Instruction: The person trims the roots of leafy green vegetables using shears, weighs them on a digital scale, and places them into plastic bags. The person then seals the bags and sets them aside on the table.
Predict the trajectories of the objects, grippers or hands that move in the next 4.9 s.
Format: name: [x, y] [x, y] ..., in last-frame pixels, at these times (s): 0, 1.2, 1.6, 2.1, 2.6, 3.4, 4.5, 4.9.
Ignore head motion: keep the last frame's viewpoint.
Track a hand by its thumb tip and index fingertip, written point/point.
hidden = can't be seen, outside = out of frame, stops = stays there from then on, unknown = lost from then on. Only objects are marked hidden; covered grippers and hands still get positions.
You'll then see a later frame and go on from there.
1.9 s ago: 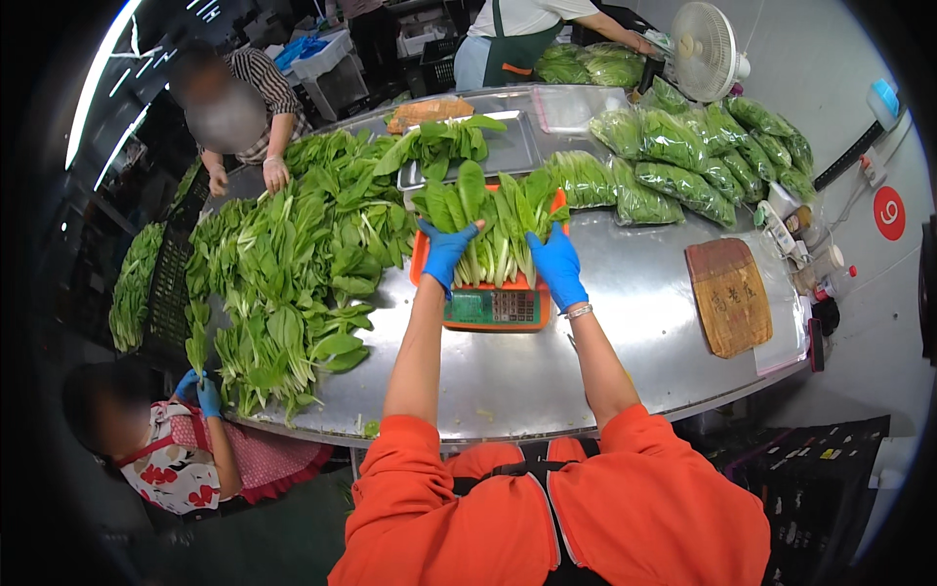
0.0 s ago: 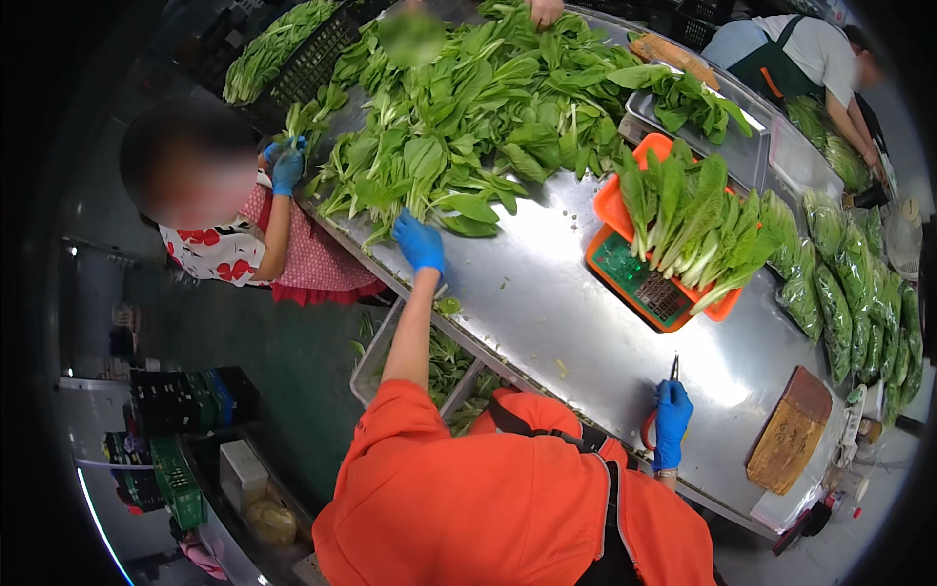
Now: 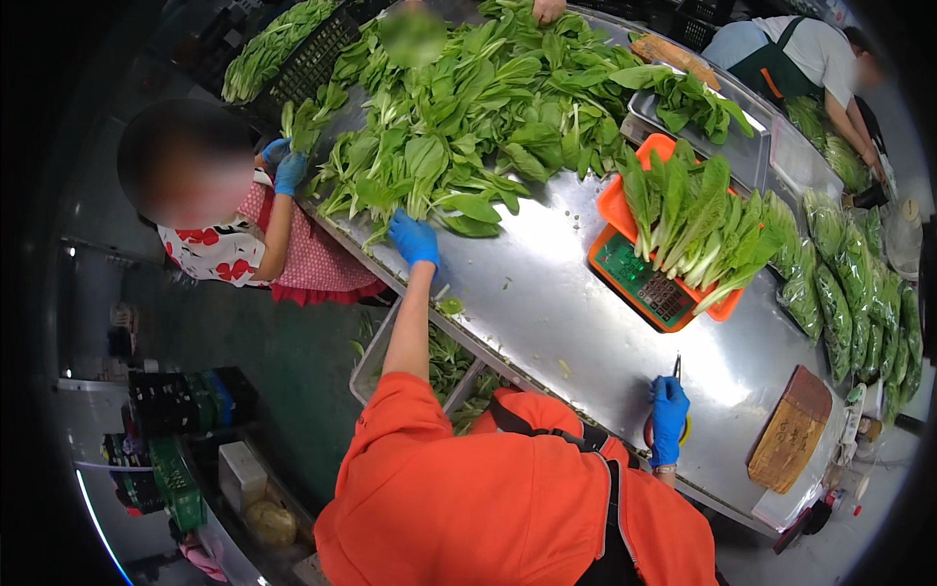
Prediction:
small bunch of leafy greens: hidden [490, 206] [439, 213] [403, 253] [375, 256] [372, 244] [414, 239] [411, 241]
left hand: [421, 222]/[404, 212] [469, 255]/[467, 245] [458, 266]/[459, 256] [437, 272]/[440, 260] [419, 279]/[413, 269] [403, 254]/[409, 246] [440, 259]/[445, 256] [434, 265]/[446, 256]
right hand: [661, 381]/[656, 387] [486, 223]/[478, 223] [450, 244]/[460, 246] [425, 256]/[431, 258] [447, 207]/[453, 212] [436, 216]/[453, 223] [459, 262]/[452, 235] [450, 285]/[447, 259]

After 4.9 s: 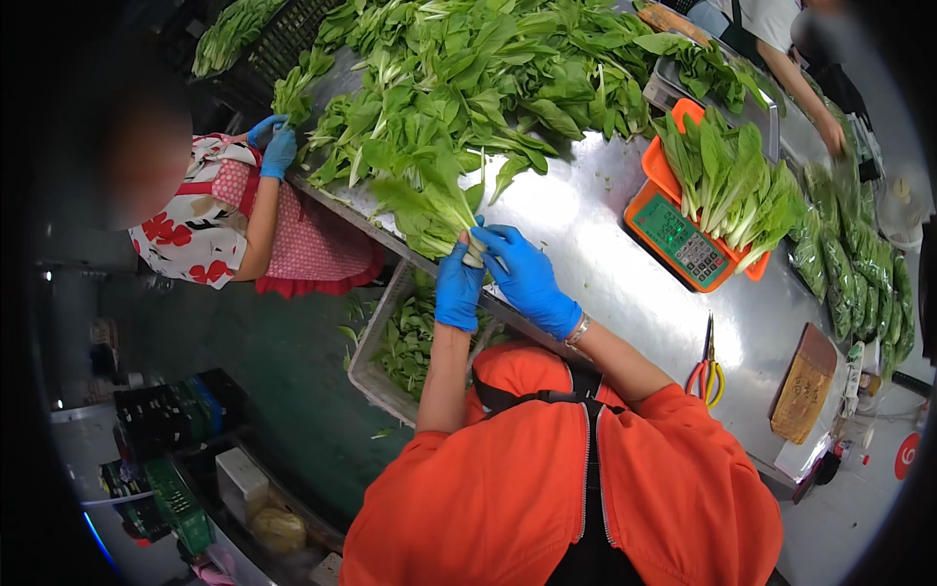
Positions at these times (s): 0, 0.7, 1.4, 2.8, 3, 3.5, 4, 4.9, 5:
small bunch of leafy greens: [436, 209] [496, 229] [563, 212] [658, 223] [562, 233] [578, 255] [622, 259] [580, 257] [587, 259]
left hand: [463, 236]/[473, 225] [522, 250]/[522, 226] [577, 255]/[576, 255] [626, 280]/[622, 280] [553, 275]/[547, 278] [559, 294]/[536, 262] [625, 269]/[603, 227] [556, 298]/[528, 247] [556, 291]/[534, 245]
right hand: [489, 256]/[485, 227] [538, 273]/[533, 253] [583, 239]/[594, 240] [628, 257]/[629, 238] [655, 305]/[671, 289] [730, 251]/[769, 249] [767, 213]/[802, 211] [669, 361]/[679, 340] [712, 357]/[720, 348]

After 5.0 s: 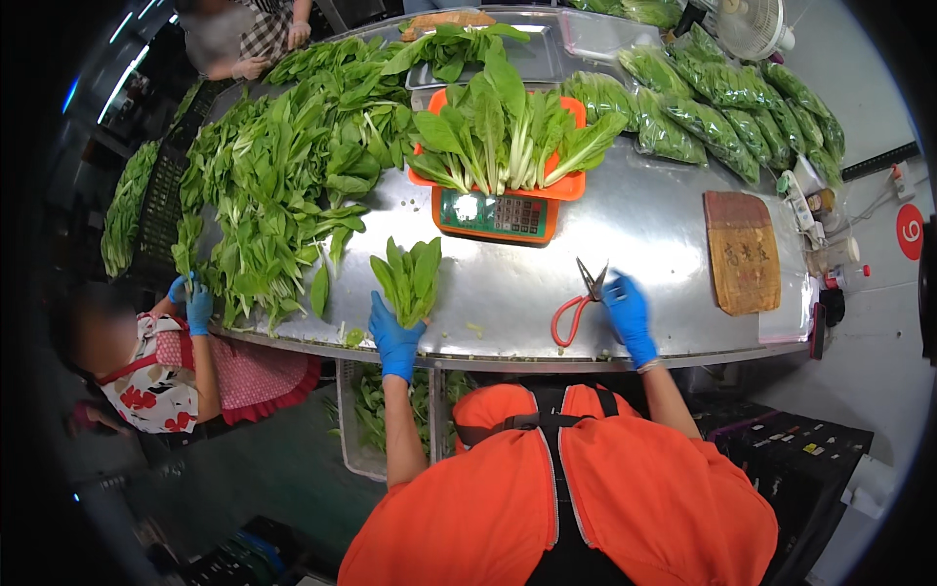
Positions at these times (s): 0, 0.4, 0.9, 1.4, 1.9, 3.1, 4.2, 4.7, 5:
brown wrapping sheet: [742, 252] [743, 249] [696, 252] [699, 261] stops
left hand: [417, 317]/[375, 292] [438, 176]/[427, 186] [427, 163]/[424, 169] [467, 127]/[458, 126] [443, 143]/[448, 150] [456, 154]/[449, 152] [468, 150]/[461, 155] [461, 159]/[455, 165] [446, 156]/[447, 163]
right hand: [606, 290]/[611, 276] [712, 265]/[728, 252] [620, 224]/[621, 208] [572, 139]/[579, 134] [561, 152]/[592, 131] [489, 185]/[540, 132] [469, 271]/[468, 257] [540, 195]/[552, 191] [545, 172]/[550, 173]

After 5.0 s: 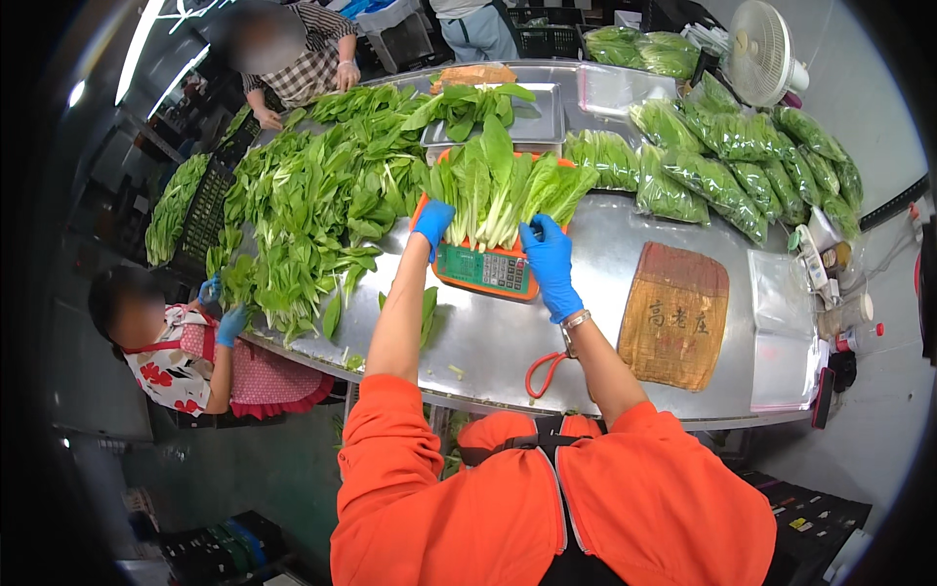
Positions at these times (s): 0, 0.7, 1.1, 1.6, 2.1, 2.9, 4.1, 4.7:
large bunch of leafy greens: [501, 190] [509, 190] [502, 190] [504, 187] [507, 175] [503, 197] [670, 306] [673, 319]
left hand: [448, 208]/[450, 214] [469, 195]/[467, 194] [476, 183]/[483, 186] [482, 190]/[484, 193] [507, 199]/[508, 182] [504, 253]/[505, 226] [686, 348]/[670, 317] [672, 350]/[638, 299]
right hand: [520, 227]/[527, 227] [529, 220]/[550, 214] [528, 224]/[556, 190] [534, 196]/[536, 203] [500, 182]/[502, 193] [500, 236]/[504, 198] [647, 344]/[640, 336] [678, 364]/[668, 366]

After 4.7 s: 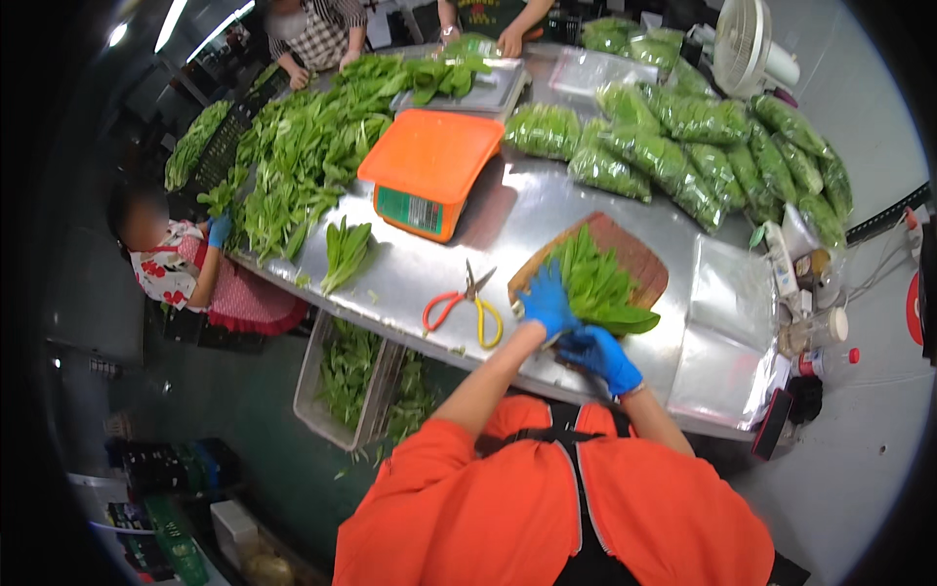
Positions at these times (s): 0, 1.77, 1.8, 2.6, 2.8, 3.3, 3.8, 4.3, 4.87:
brown wrapping sheet: [589, 281] [591, 282] [595, 280] [589, 289] [597, 292] [586, 297] [579, 308] [711, 376] [721, 472]
large bunch of leafy greens: [589, 286] [561, 273] [565, 272] [564, 280] [582, 283] [551, 273] [574, 299] [713, 370] [718, 470]
clear plastic bag: hidden hidden hidden hidden hidden hidden hidden [755, 372] [724, 385]
left hand: [584, 319]/[552, 259] [551, 274]/[549, 250] [553, 265]/[547, 247] [560, 271]/[552, 271] [568, 299]/[557, 293] [556, 297]/[541, 251] [574, 289]/[538, 271] [711, 345]/[717, 297] [708, 388]/[712, 373]
right hand: [583, 331]/[571, 331] [560, 296]/[556, 266] [561, 296]/[558, 267] [558, 300]/[564, 276] [561, 296]/[567, 274] [555, 280]/[546, 248] [579, 257]/[576, 241] [741, 362]/[740, 349] [747, 484]/[742, 472]

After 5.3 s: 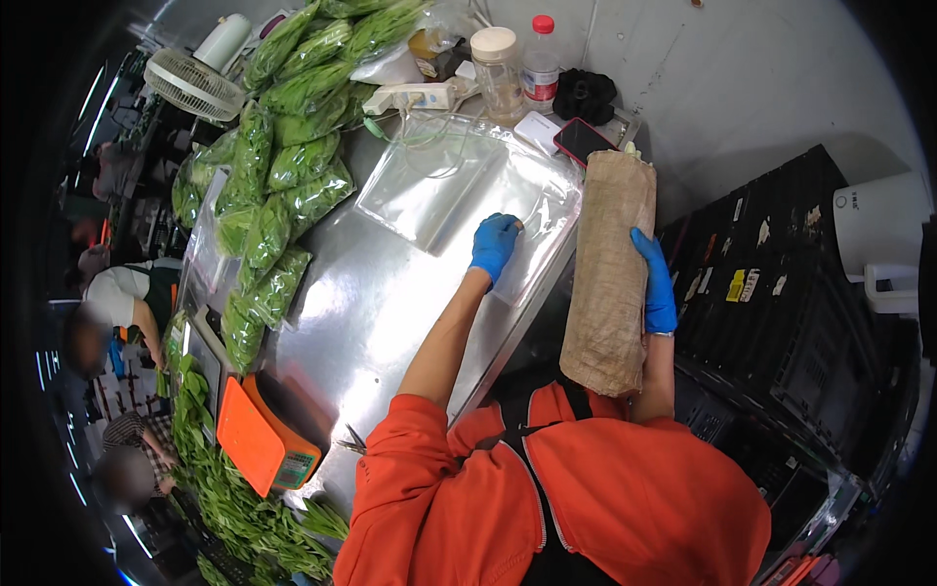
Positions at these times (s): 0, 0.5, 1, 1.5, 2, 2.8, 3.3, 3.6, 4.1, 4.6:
brown wrapping sheet: [609, 272] [536, 298] [451, 313] [364, 361] [366, 377] [365, 392] [362, 386] [347, 382] [357, 379] [348, 331]
large bunch of leafy greens: [611, 264] [526, 285] [440, 309] [356, 358] [350, 370] [343, 385] [327, 383] [328, 382] [345, 380] [345, 335]
clear plastic bag: [524, 217] [474, 190] [341, 287] [278, 353] [284, 374] [311, 391] [298, 383] [313, 401] [334, 391] [329, 346]
left hand: [519, 226]/[517, 227] [441, 208]/[443, 201] [359, 320]/[350, 308] [310, 378]/[306, 370] [309, 388]/[305, 382] [383, 401]/[400, 377] [354, 385]/[342, 383] [381, 368]/[383, 364] [381, 405]/[318, 390] [359, 339]/[287, 350]
right hand: [637, 232]/[625, 221] [515, 281]/[516, 214] [421, 295]/[405, 276] [328, 339]/[325, 350] [332, 372]/[309, 326] [328, 396]/[303, 387] [317, 406]/[304, 392] [324, 389]/[299, 383] [335, 373]/[312, 364] [345, 327]/[336, 327]

